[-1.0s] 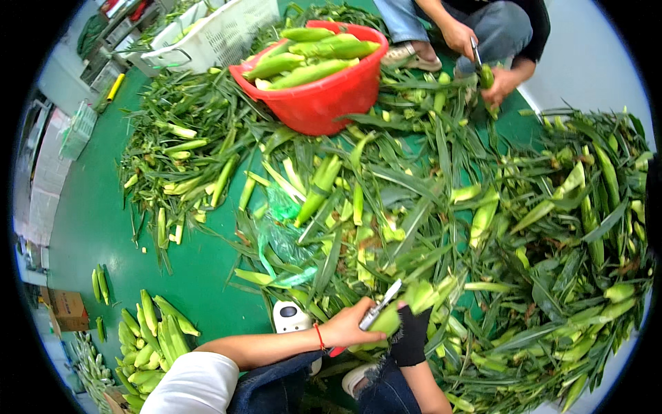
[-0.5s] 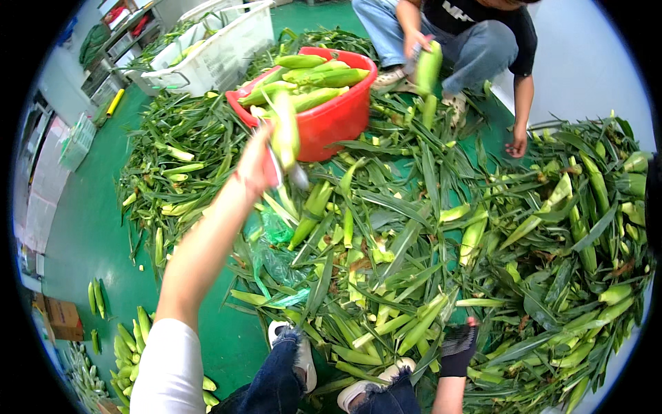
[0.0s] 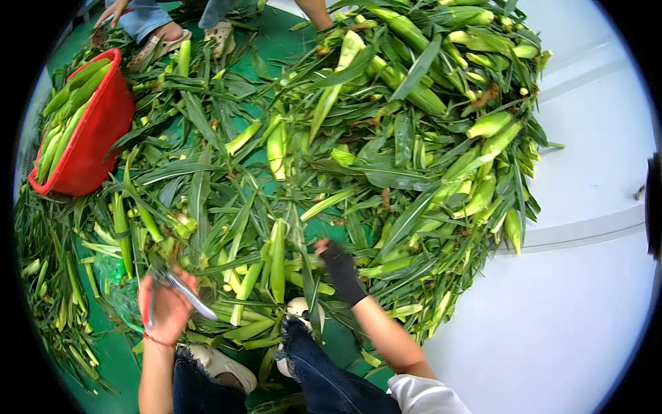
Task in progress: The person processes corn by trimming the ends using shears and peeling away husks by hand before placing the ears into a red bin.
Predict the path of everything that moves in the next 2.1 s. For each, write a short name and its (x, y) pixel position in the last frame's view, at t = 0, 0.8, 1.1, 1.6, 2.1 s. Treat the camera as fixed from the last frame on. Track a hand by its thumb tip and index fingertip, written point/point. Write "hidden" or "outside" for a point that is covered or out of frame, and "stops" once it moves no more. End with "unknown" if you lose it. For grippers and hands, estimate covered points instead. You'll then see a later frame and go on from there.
red-handled shears: (169, 285) (216, 301) (237, 307) (217, 304) (242, 314)
corn ear with green husk and brown silk: hidden (339, 231) (270, 240) (260, 233) (300, 254)
left hand: (146, 272)/(173, 268) (236, 310)/(225, 282) (259, 318)/(249, 289) (228, 309)/(206, 282) (253, 324)/(254, 294)
right hand: (328, 250)/(323, 249) (319, 255)/(328, 236) (293, 224)/(281, 221) (265, 274)/(267, 242) (305, 254)/(300, 239)

